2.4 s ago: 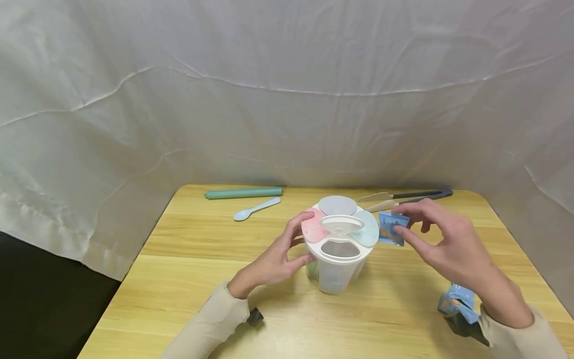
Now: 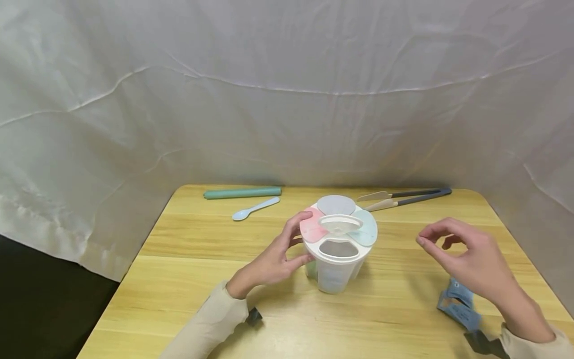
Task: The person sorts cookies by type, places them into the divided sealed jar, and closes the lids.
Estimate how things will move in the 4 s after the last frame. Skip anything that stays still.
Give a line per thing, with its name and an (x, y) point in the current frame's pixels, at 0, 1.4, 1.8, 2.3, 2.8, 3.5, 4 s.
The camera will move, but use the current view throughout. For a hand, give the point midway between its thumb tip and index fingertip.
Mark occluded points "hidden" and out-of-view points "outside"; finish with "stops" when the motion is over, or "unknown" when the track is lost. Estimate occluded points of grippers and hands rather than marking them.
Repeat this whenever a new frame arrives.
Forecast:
small blue cookie packet: (459, 292) (459, 292) (459, 292) (458, 281) (457, 279) (442, 250) (423, 245)
right hand: (422, 242) (467, 288) (466, 284) (458, 276) (456, 273) (442, 245) (427, 240)

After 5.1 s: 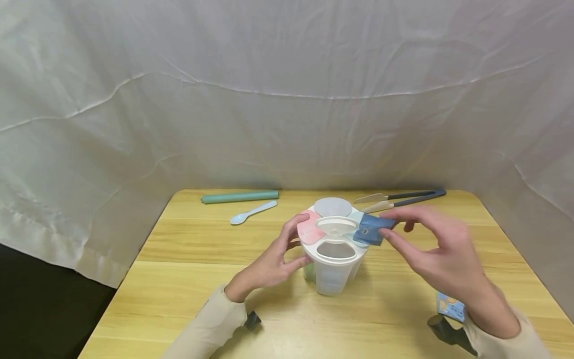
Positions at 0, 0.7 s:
small blue cookie packet: (373, 229) (340, 243)
right hand: (382, 225) (352, 236)

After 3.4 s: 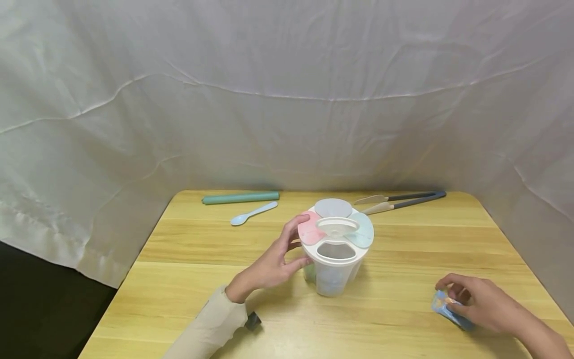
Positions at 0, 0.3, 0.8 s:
small blue cookie packet: (453, 310) (435, 297) (401, 255)
right hand: (442, 297) (428, 281) (408, 248)

